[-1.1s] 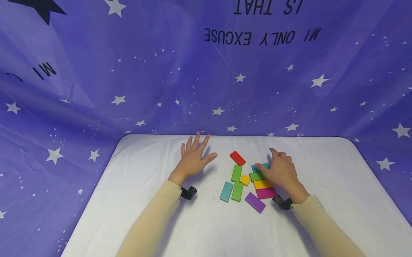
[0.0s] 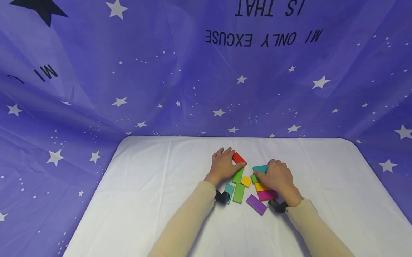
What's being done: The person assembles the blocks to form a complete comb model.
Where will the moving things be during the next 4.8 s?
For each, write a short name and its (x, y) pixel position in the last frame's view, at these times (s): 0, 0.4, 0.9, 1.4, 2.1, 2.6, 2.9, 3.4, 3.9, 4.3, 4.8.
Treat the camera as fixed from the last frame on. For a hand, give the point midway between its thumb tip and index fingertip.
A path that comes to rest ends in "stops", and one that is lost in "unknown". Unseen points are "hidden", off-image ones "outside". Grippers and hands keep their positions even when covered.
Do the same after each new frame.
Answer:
red rectangular block: (239, 159) (241, 160) (242, 161) (242, 157) (216, 156) (207, 158) stops
dark teal rectangular block: (261, 169) (261, 169) (261, 169) (260, 168) (260, 167) (260, 166) (259, 165) (258, 164) (255, 160) (248, 154) (236, 149)
left hand: (239, 157) (240, 159) (242, 160) (241, 158) (216, 156) (207, 159) (205, 159) stops
right hand: (263, 172) (263, 172) (263, 171) (263, 172) (262, 169) (262, 166) (260, 165) (259, 164) (256, 160) (249, 153) (237, 148)

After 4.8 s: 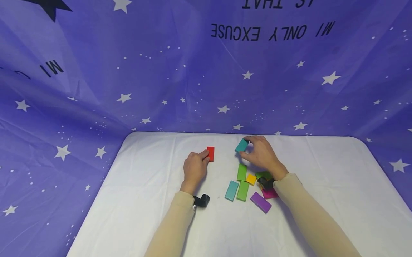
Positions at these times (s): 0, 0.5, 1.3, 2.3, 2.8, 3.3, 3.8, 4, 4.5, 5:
dark teal rectangular block: (241, 146) (230, 142) (216, 140) (211, 141) stops
left hand: (207, 154) (207, 155) (207, 154) (208, 155) (208, 154) (208, 154) (208, 154) (206, 153) (206, 148) (210, 145)
right hand: (242, 146) (230, 141) (216, 139) (210, 141) (209, 140) (210, 140) (210, 140) (212, 139) (227, 144) (238, 161)

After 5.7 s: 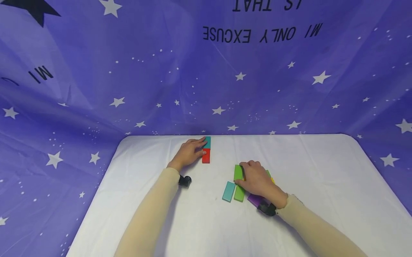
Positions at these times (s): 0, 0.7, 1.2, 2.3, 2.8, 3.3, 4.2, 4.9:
green rectangular block: (239, 173) (238, 172) (237, 169) (217, 167) (211, 167) (208, 169) stops
right hand: (238, 173) (237, 174) (236, 170) (215, 168) (208, 169) (205, 170) (204, 172) (204, 173)

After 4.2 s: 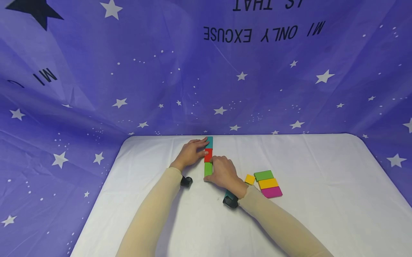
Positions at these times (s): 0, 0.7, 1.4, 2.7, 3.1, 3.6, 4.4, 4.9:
right hand: (206, 172) (206, 174) (206, 175) (235, 169) (242, 177) (252, 181) (248, 176) (247, 175)

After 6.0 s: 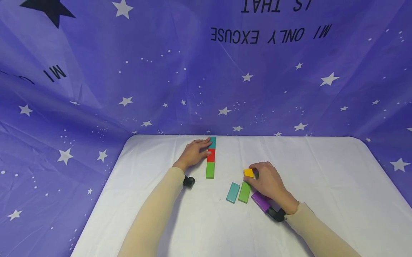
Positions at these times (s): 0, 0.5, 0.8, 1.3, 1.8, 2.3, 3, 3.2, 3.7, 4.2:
small yellow square block: (248, 173) (243, 172) (238, 172) (226, 176) (217, 179) (211, 182) stops
right hand: (247, 174) (241, 173) (236, 173) (223, 177) (215, 181) (209, 184) stops

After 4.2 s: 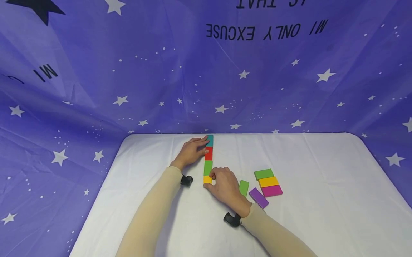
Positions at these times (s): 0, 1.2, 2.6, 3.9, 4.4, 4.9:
right hand: (206, 182) (219, 171) (231, 191) (228, 192) (226, 192) (223, 192)

